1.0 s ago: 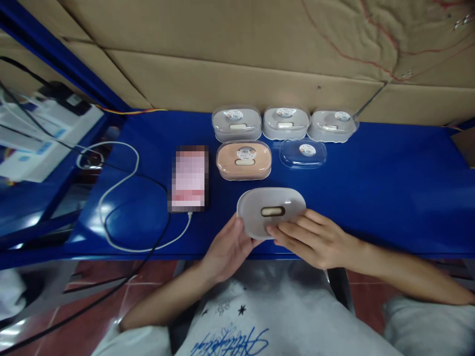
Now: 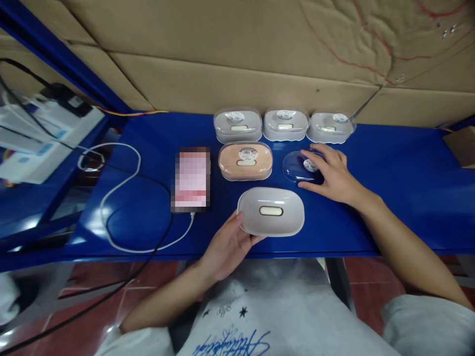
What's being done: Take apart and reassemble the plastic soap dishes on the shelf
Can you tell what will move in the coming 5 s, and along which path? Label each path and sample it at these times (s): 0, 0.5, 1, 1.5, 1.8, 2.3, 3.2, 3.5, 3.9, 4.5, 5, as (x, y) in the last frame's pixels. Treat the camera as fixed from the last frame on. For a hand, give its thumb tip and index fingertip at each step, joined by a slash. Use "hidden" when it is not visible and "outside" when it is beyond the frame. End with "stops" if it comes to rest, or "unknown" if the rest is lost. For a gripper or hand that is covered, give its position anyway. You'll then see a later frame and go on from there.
cream soap dish base: (271, 212) (272, 210) (272, 211) (260, 166) (244, 155) (246, 156) (246, 156) (246, 156) hidden hidden hidden
gray slotted soap dish tray: (271, 212) (269, 211) (270, 212) (260, 166) (241, 156) (245, 156) (245, 156) (245, 156) (245, 156) (267, 176) (278, 150)
clear soap dish lid: (304, 167) (276, 208) (275, 210) (263, 162) (242, 150) (245, 150) (245, 150) (245, 150) (245, 150) (267, 172) (278, 147)
peach soap dish: (245, 161) (245, 161) (245, 161) (245, 161) (245, 161) (245, 161) (245, 161) (247, 175) (279, 142) (291, 122) (291, 122)
clear soap dish lid: (286, 123) (286, 123) (286, 123) (286, 123) (286, 123) (285, 126) (278, 230) stops
gray slotted soap dish tray: (286, 127) (286, 127) (286, 127) (286, 127) (286, 127) (285, 129) (278, 231) stops
left hand: (244, 210)/(253, 199) (250, 212)/(257, 194) (249, 213)/(259, 196) (240, 206)/(253, 192) (244, 209)/(256, 196) (248, 212)/(260, 200) (265, 254)/(264, 209) stops
right hand: (299, 183)/(300, 152) (275, 237)/(274, 186) (275, 241)/(273, 189) (263, 193)/(256, 143) (246, 180)/(234, 133) (288, 145)/(283, 123) (291, 195)/(286, 182) (259, 184)/(261, 145) (284, 163)/(291, 130) (275, 196)/(261, 174) (286, 182)/(273, 154)

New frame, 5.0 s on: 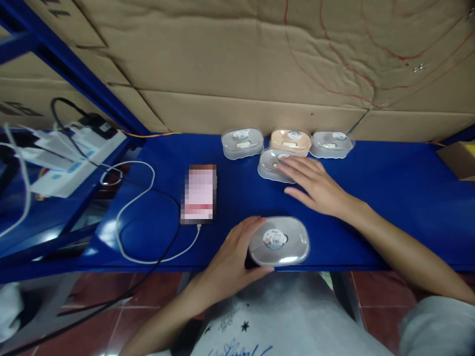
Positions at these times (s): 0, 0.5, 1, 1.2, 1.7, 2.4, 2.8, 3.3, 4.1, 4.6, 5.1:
clear soap dish lid: (279, 239) (279, 231) (279, 199) (284, 195) stops
gray slotted soap dish tray: (279, 241) (277, 238) (274, 252) (274, 247) (271, 241) (295, 248) (293, 281) (280, 229) (273, 232) (279, 218) (279, 218)
cream soap dish base: hidden (276, 237) (273, 251) (273, 246) (269, 241) (257, 237) (275, 230) (275, 272) (239, 288) (255, 258) (253, 228)
left hand: (271, 267)/(265, 220) (271, 265)/(258, 213) (259, 282)/(262, 227) (263, 276)/(260, 222) (266, 269)/(257, 216) (261, 259)/(254, 212) (261, 250)/(267, 219) (249, 284)/(254, 271) (214, 310)/(215, 298) (226, 294)/(221, 212) (220, 234)/(230, 204)
right hand: (287, 195)/(274, 169) (285, 255)/(269, 214) (281, 222)/(272, 188) (286, 240)/(270, 200) (277, 273)/(261, 231) (305, 283)/(283, 236) (304, 312)/(284, 268) (284, 258)/(273, 223) (276, 272)/(264, 224) (276, 282)/(264, 246) (284, 266)/(273, 236)

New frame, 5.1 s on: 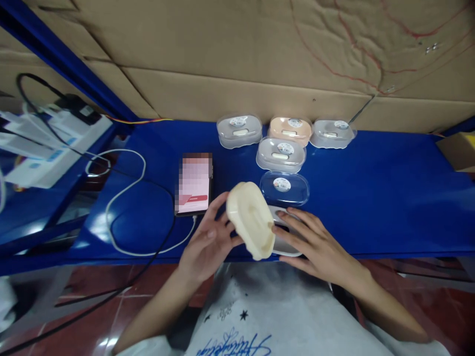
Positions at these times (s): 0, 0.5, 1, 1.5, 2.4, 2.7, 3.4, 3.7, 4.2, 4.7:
clear soap dish lid: (284, 187) (284, 187) (284, 187) (284, 187) (307, 197) (274, 218) (268, 223) (268, 227) (272, 202) (253, 186)
gray slotted soap dish tray: (284, 230) (295, 237) (317, 202) (270, 228) (268, 229) (266, 225) (266, 226) (267, 229) (272, 205) (253, 189)
cream soap dish base: (251, 220) (255, 220) (245, 199) (268, 227) (267, 227) (266, 224) hidden hidden hidden hidden
left hand: (217, 226)/(227, 195) (230, 217)/(236, 199) (233, 221)/(230, 193) (241, 248)/(255, 217) (239, 225)/(252, 206) (238, 226)/(250, 204) (233, 224)/(247, 208) (231, 229)/(245, 208) (238, 221)/(238, 194) (259, 246)/(266, 219)
right hand: (282, 257)/(271, 227) (288, 253)/(281, 226) (311, 232)/(319, 209) (286, 250)/(271, 227) (306, 214)/(315, 184) (281, 247)/(286, 208) (272, 252)/(274, 219) (274, 254)/(271, 220) (279, 227)/(272, 195) (267, 200)/(256, 166)

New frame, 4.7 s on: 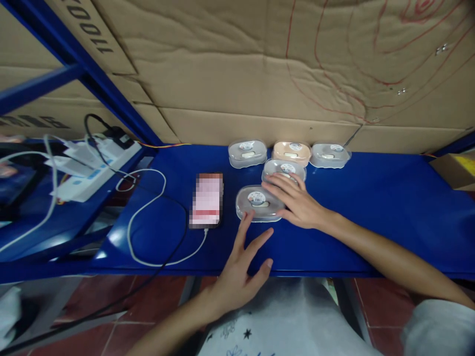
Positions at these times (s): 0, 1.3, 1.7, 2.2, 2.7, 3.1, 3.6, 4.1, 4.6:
clear soap dish lid: (260, 201) (273, 195) (285, 196) (300, 195) (322, 179) (316, 173) stops
gray slotted soap dish tray: (260, 204) (273, 198) (285, 199) (300, 198) (322, 182) (316, 175) stops
clear soap dish lid: (330, 153) (302, 237) (283, 235) (264, 222) (271, 222) (270, 222) (280, 209) (280, 194) (283, 199)
gray slotted soap dish tray: (330, 156) (301, 240) (282, 239) (263, 226) (270, 225) (271, 225) (268, 227) (267, 234) (272, 232)
left hand: (265, 259)/(271, 231) (257, 229)/(279, 215) (279, 263)/(286, 221) (259, 244)/(264, 216) (263, 244)/(267, 214) (263, 246)/(262, 215) (264, 255)/(253, 207) (256, 255)/(258, 220) (267, 264)/(259, 215)
right hand: (273, 213)/(262, 183) (308, 257)/(295, 240) (298, 272)/(281, 234) (312, 215)/(305, 192) (335, 198)/(330, 175) (302, 217)/(295, 183) (285, 236)/(279, 205) (287, 215)/(282, 189) (280, 257)/(268, 227)

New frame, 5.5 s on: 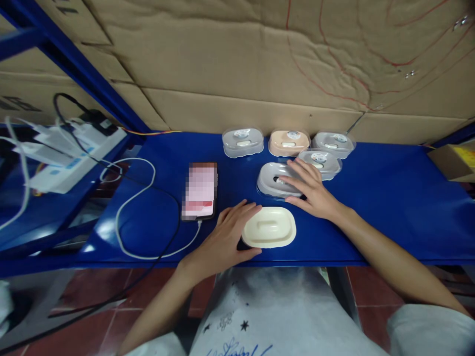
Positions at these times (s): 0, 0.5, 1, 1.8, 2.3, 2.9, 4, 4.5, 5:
clear soap dish lid: (278, 192) (278, 192) (278, 192) (278, 192) (277, 184) (285, 182) (266, 215) (273, 178) (284, 165)
gray slotted soap dish tray: (281, 179) (282, 179) (281, 180) (265, 219) (262, 215) (259, 213) (264, 218) (273, 181) (283, 168)
cream soap dish base: (269, 226) (268, 227) (268, 224) (266, 219) (261, 214) (259, 213) (261, 217) hidden hidden
left hand: (257, 248)/(262, 209) (261, 259)/(243, 202) (248, 215)/(254, 213) (239, 207)/(253, 209) (239, 209)/(248, 201) (236, 206)/(244, 198) (241, 209)/(250, 205) (226, 203)/(238, 191) (232, 207)/(243, 197)
right hand: (286, 200)/(278, 179) (278, 258)/(264, 216) (289, 204)/(285, 169) (277, 245)/(268, 211) (295, 209)/(283, 177) (296, 202)/(294, 170) (277, 244)/(265, 215) (283, 200)/(270, 180) (251, 160)/(243, 141)

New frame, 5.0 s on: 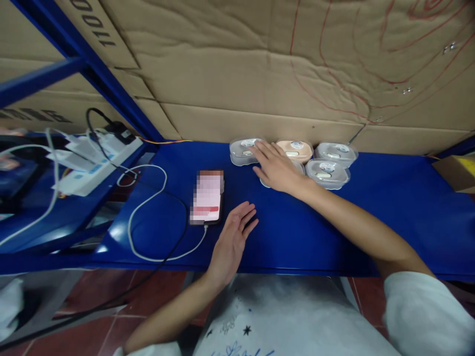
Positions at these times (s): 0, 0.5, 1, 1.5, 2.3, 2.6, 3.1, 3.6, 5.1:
clear soap dish lid: (246, 149) (248, 170) (246, 211) (272, 226) (272, 207) (273, 201) stops
gray slotted soap dish tray: (246, 153) (248, 173) (246, 215) (271, 230) (274, 256) (271, 240) (269, 237) (297, 196) (321, 206)
cream soap dish base: hidden hidden hidden hidden (273, 256) (271, 240) (267, 238) (273, 248) (272, 246)
left hand: (238, 213)/(248, 204) (246, 231)/(240, 207) (256, 229)/(256, 209) (265, 254)/(261, 215) (255, 285)/(272, 237) (260, 274)/(257, 219) (263, 273)/(253, 214) (261, 276)/(272, 226) (246, 270)/(238, 200)
right hand: (256, 169)/(249, 151) (256, 182)/(242, 170) (289, 208)/(277, 198) (285, 247)/(270, 211) (279, 224)/(275, 196) (288, 273)/(268, 232) (283, 264)/(265, 235) (300, 217)/(292, 194) (296, 242)/(281, 221)

